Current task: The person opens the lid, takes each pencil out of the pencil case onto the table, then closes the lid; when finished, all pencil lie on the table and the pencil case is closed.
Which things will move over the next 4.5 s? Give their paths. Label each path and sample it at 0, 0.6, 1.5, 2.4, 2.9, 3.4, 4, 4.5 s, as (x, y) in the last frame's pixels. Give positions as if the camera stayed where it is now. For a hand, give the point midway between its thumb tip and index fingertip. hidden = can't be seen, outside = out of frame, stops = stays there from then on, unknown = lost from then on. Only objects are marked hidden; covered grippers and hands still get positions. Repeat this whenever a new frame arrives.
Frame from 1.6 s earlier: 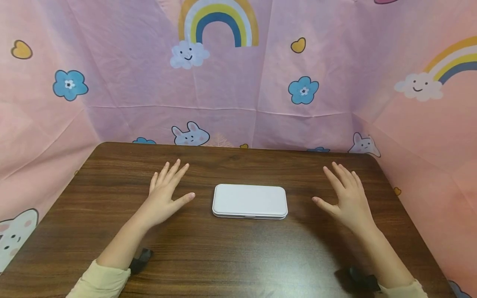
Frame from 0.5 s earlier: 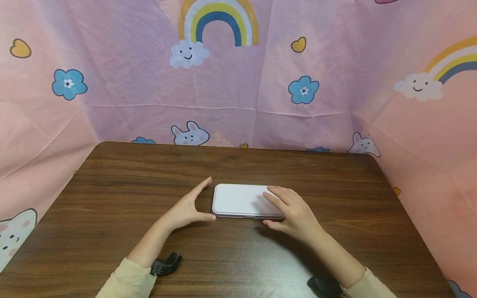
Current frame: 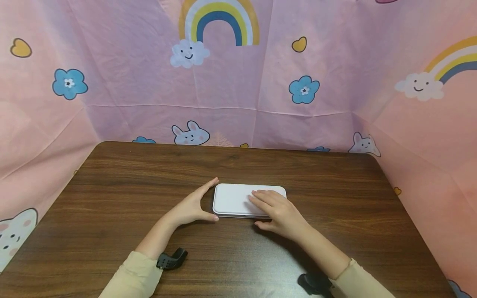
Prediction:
right hand: (244, 210) (238, 211) (238, 212) (239, 212) (243, 212) (250, 208) (252, 201) (253, 194)

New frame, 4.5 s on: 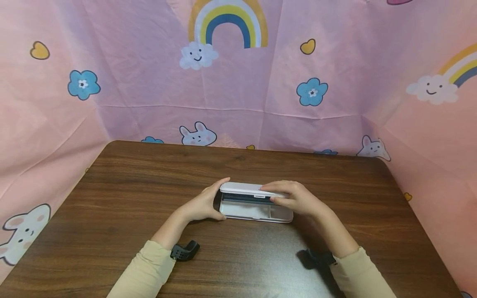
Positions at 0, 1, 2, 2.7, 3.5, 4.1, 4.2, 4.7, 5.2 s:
white pencil case: (256, 201) (257, 194) (258, 189) stops
right hand: (259, 195) (260, 173) (260, 161) (266, 163) (283, 181) (279, 200) (279, 201) (277, 203) (277, 205)

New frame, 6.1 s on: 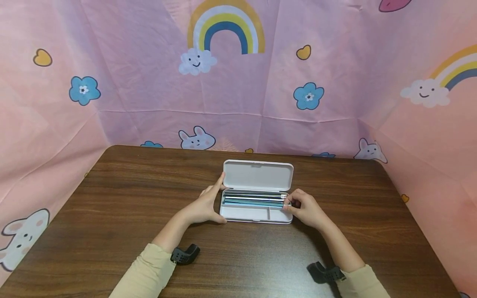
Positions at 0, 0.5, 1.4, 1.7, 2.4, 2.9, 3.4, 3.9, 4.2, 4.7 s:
teal pencil: (256, 201) (263, 204) (296, 196) (305, 197) (322, 198) (326, 201) stops
right hand: (277, 207) (284, 202) (317, 196) (327, 197) (343, 200) (345, 201) (344, 203) (343, 203) (343, 203) (338, 200)

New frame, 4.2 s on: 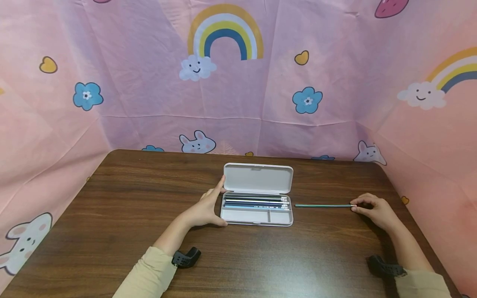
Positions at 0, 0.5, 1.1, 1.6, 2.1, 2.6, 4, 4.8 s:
right hand: (343, 205) (338, 202) (298, 202) (277, 203) stops

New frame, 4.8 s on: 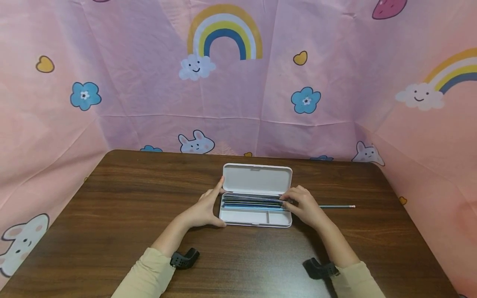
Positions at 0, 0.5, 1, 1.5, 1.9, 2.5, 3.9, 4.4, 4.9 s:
dark blue pencil: (258, 198) (274, 202) (295, 206) (318, 210) (327, 211) stops
right hand: (274, 202) (291, 205) (309, 208) (334, 213) (342, 213) (341, 212) (301, 209) (282, 210) (272, 211)

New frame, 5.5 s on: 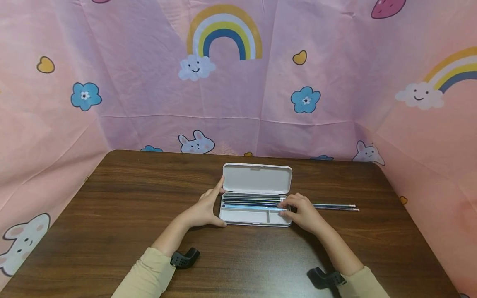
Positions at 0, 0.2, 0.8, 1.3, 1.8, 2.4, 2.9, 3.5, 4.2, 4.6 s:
light blue pencil: (256, 208) (255, 208) (257, 209) (264, 210) (282, 209) (311, 210) (323, 211) (328, 211) stops
right hand: (271, 211) (271, 211) (272, 211) (279, 209) (297, 209) (326, 212) (338, 212) (342, 213) (341, 210) (339, 206)

